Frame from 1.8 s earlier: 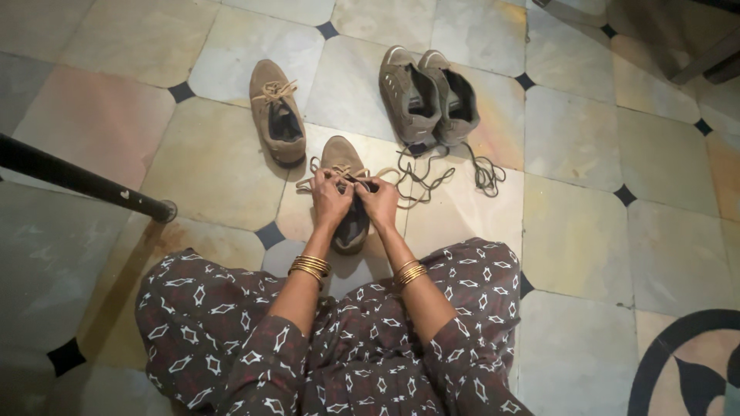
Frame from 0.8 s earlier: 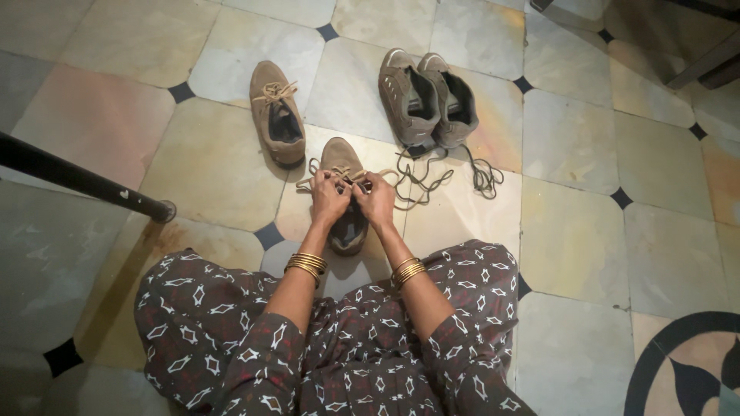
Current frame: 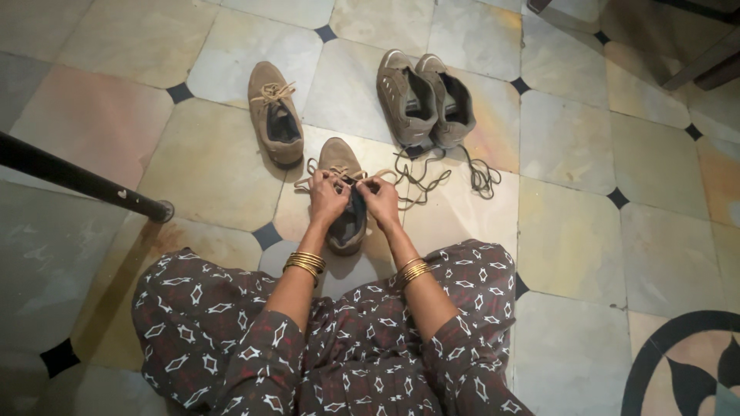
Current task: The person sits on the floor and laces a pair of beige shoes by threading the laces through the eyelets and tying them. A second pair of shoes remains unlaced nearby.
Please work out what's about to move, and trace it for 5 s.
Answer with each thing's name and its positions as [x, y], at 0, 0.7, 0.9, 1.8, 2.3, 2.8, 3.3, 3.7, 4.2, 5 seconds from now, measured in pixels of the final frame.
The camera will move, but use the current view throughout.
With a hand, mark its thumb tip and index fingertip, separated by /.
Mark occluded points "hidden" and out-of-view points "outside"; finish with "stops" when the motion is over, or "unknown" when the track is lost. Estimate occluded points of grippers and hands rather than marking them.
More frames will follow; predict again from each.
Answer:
left hand: [347, 187]/[341, 183] [345, 185]/[339, 184] [346, 186]/[341, 186] [344, 190]/[331, 169] [333, 196]/[320, 169] [332, 196]/[321, 170] [335, 193]/[319, 169] [334, 193]/[315, 165] [332, 194]/[315, 168] [330, 194]/[323, 176]
right hand: [359, 185]/[361, 184] [359, 186]/[357, 184] [358, 185]/[356, 183] [368, 175]/[368, 174] [414, 168]/[419, 165] [442, 177]/[445, 176] [354, 179]/[357, 179] [371, 174]/[373, 176] [426, 178]/[425, 180] [385, 173]/[388, 171]

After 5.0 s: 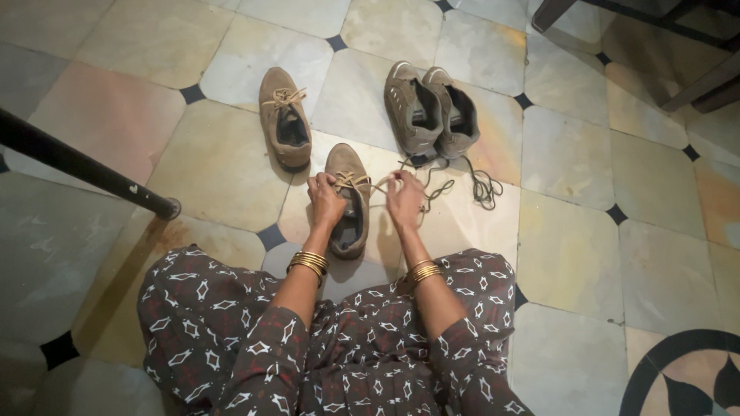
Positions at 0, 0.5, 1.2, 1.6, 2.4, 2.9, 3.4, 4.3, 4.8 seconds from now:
tan shoelace: [364, 184] [355, 183] [355, 182] [352, 180] [355, 179] [351, 176] [348, 176] [352, 179] [357, 182]
right hand: [392, 177]/[395, 175] [364, 186]/[367, 185] [365, 173]/[370, 181] [361, 172]/[365, 176] [392, 123]/[385, 117] [406, 87]/[396, 76] [405, 75]/[394, 62] [406, 86]/[402, 68] [407, 83]/[394, 75]

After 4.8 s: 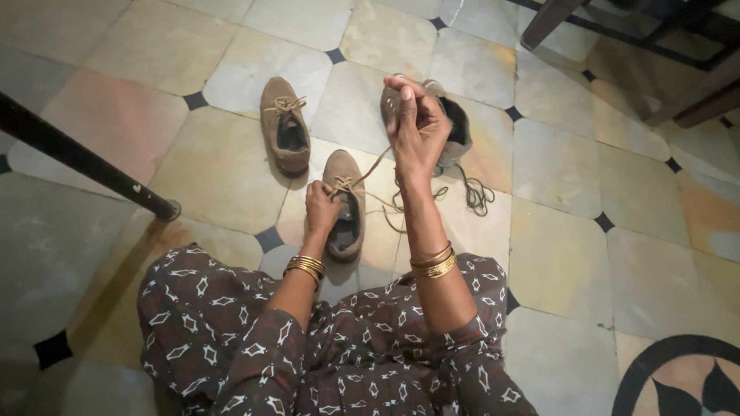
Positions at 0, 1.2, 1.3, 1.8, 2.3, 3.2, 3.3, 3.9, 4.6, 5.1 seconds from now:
tan shoelace: [356, 183] [360, 183] [356, 184] [352, 180] [354, 180] [354, 180] [355, 180] [353, 178] [344, 184] [339, 187]
left hand: [336, 198]/[326, 189] [336, 195]/[331, 191] [337, 194]/[331, 191] [339, 193]/[334, 189] [328, 191]/[326, 189] [328, 191]/[328, 191] [328, 191]/[327, 191] [329, 183]/[332, 188] stops
right hand: [404, 88]/[393, 80] [377, 125]/[377, 118] [367, 140]/[365, 137] [353, 185]/[352, 180] [352, 190]/[352, 186] [347, 193]/[347, 188] [348, 193]/[347, 188] [345, 192]/[347, 185] [345, 192]/[355, 178] [345, 191]/[354, 179]

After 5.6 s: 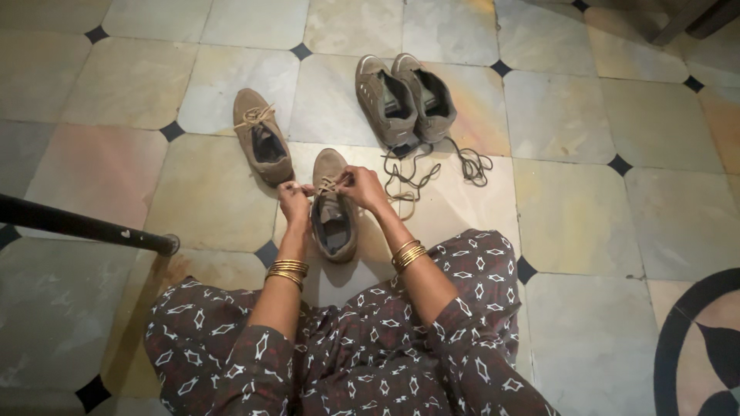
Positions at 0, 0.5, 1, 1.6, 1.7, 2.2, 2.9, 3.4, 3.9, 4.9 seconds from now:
tan shoelace: [326, 186] [321, 189] [312, 190] [329, 184] [329, 184] [326, 185] [305, 190] stops
left hand: [296, 183]/[297, 183] [266, 177]/[262, 174] [242, 176]/[230, 174] [327, 186]/[313, 189] [322, 182]/[312, 190] [308, 186]/[292, 179] [240, 180]/[218, 181] [223, 182]/[205, 186] [213, 187]/[193, 191] [215, 179]/[195, 179]
right hand: [339, 189]/[339, 181] [344, 190]/[345, 183] [341, 184]/[344, 179] [341, 179]/[343, 174] [340, 178]/[344, 171] [339, 180]/[338, 174] [331, 195]/[325, 187] [331, 194]/[323, 188] [336, 197]/[329, 188] [339, 202]/[339, 187]

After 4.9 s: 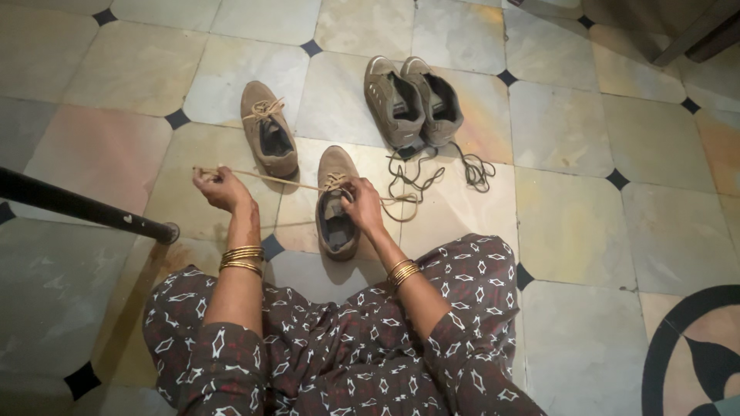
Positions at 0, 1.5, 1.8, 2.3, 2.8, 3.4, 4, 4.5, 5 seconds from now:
tan shoelace: [304, 186] [330, 188] [328, 187] [329, 186] [331, 184] [351, 153] [328, 179] [334, 182] [335, 186]
left hand: [221, 169]/[200, 168] [317, 185]/[311, 187] [318, 182]/[318, 188] [309, 139]/[318, 142] [318, 106]/[326, 104] [346, 156]/[343, 154] [311, 124]/[315, 123] [333, 141]/[332, 142] [356, 192]/[356, 189]
right hand: [344, 199]/[345, 185] [347, 202]/[352, 189] [347, 201]/[353, 191] [347, 201]/[353, 190] [348, 201]/[353, 191] [345, 198]/[355, 191] [345, 197]/[354, 193] [345, 196]/[354, 192] [359, 187]/[363, 187]

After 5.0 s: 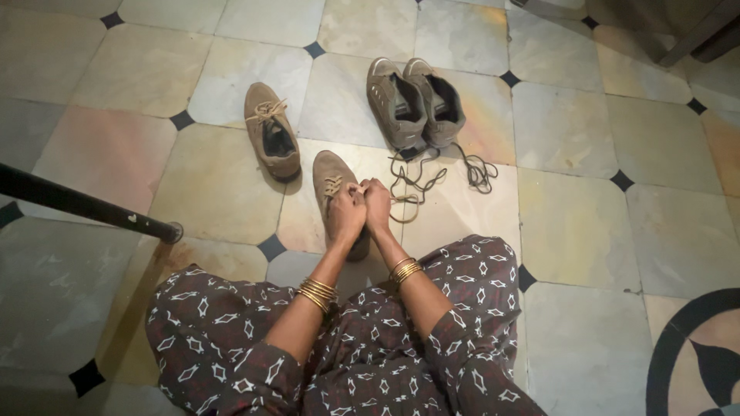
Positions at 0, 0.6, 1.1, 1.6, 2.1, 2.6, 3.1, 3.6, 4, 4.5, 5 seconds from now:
tan shoelace: [336, 185] [336, 182] [337, 181] [340, 180] [341, 181] [341, 181] [341, 180] [346, 184] [359, 186] [370, 189] [349, 186]
left hand: [358, 191]/[357, 188] [337, 188]/[337, 186] [339, 189]/[332, 187] [343, 193]/[337, 190] [345, 194]/[336, 191] [344, 191]/[337, 190] [343, 188]/[337, 186] [344, 186]/[339, 183] [339, 180]/[334, 179] [336, 178]/[331, 176] [332, 163]/[337, 165]
right hand: [360, 185]/[365, 186] [349, 191]/[354, 193] [357, 191]/[355, 191] [360, 191]/[357, 189] [359, 191]/[356, 189] [353, 193]/[353, 192] [351, 190]/[356, 192] [358, 190]/[357, 194] [391, 171]/[388, 172] [431, 170]/[434, 168] [356, 188]/[359, 185]

